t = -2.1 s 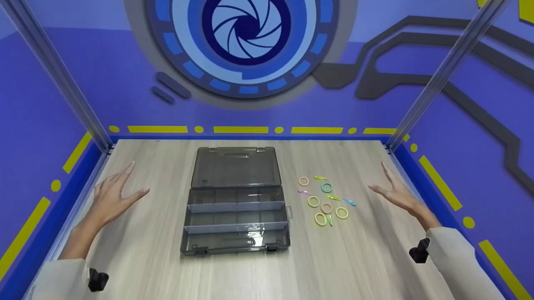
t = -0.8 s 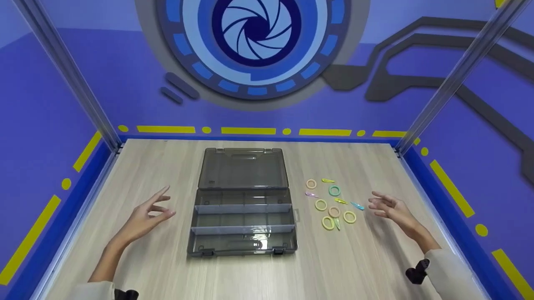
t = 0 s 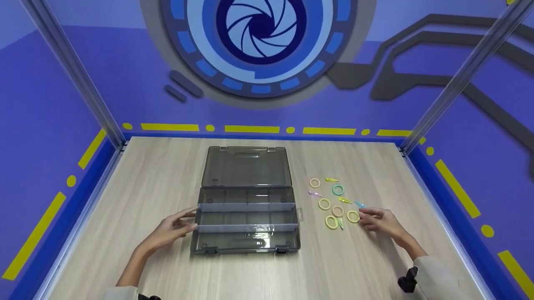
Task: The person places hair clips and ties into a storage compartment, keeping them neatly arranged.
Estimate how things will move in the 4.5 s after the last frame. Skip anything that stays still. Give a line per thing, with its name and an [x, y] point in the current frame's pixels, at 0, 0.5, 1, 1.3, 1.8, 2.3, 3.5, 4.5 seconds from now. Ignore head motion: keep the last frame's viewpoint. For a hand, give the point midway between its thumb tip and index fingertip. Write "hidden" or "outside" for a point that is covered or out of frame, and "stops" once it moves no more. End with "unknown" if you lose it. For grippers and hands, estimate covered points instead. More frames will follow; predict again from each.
yellow hair tie: [354, 217] [354, 217] [353, 217] [354, 218] [356, 213] [350, 210] [316, 204] [283, 207]
right hand: [363, 215] [360, 215] [358, 217] [360, 217] [362, 214] [357, 210] [325, 206] [290, 208]

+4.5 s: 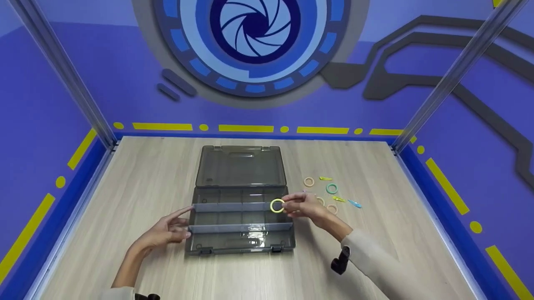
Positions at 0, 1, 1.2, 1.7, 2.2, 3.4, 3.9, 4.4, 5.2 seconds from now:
yellow hair tie: [278, 206] [241, 210] [234, 211] [218, 215] [207, 217] [201, 221] stops
right hand: [285, 207] [247, 211] [241, 212] [227, 216] [217, 218] [214, 219] [230, 208] [258, 193] [313, 193]

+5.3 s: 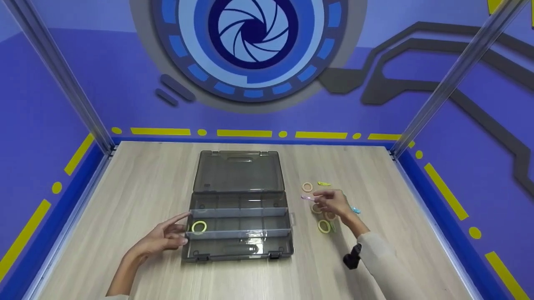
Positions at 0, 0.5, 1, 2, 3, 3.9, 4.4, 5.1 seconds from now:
peach hair tie: [330, 215] [330, 215] [330, 215] [334, 214] [328, 211] [300, 210] [287, 211] [259, 211]
right hand: [318, 200] [340, 211] [337, 214] [339, 214] [334, 211] [307, 210] [294, 211] [267, 212]

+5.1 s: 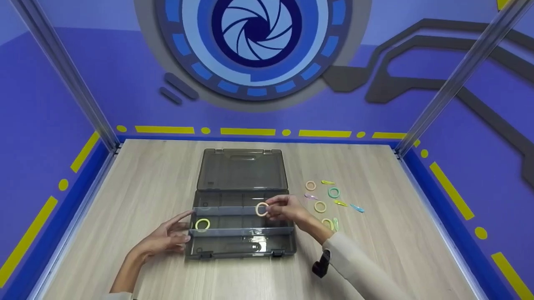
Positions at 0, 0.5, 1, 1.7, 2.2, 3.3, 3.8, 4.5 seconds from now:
peach hair tie: [262, 209] [245, 212] [233, 219] [219, 223] stops
right hand: [270, 210] [253, 213] [239, 218] [228, 223] [225, 224] [263, 208] [310, 193] [331, 203]

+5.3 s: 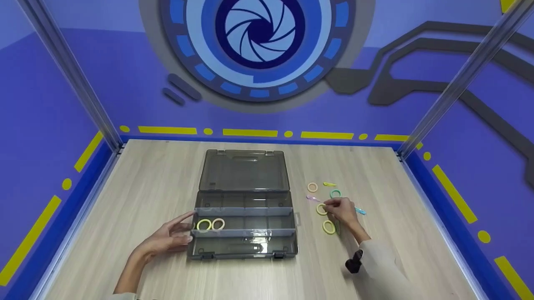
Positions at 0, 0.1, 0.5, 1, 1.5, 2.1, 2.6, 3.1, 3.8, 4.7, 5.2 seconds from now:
yellow hair tie: [322, 209] [323, 209] [325, 207] [326, 205] [318, 205] [304, 206] [286, 207] [269, 212] [250, 219] [233, 225] [231, 223]
right hand: [327, 209] [327, 209] [329, 206] [332, 205] [325, 205] [311, 206] [293, 208] [276, 213] [256, 218] [241, 224] [241, 224]

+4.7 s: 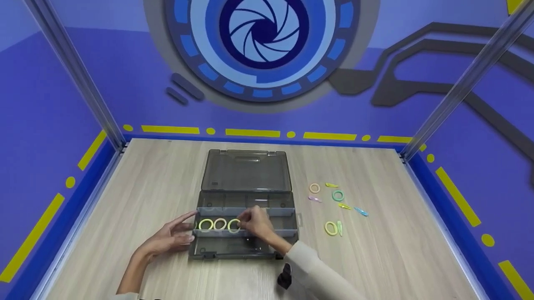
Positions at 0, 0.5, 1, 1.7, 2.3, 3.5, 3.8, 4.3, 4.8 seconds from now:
right hand: [242, 225] [242, 224] [251, 216] [301, 207] [333, 207] [344, 195] [344, 197] [346, 196] [348, 196]

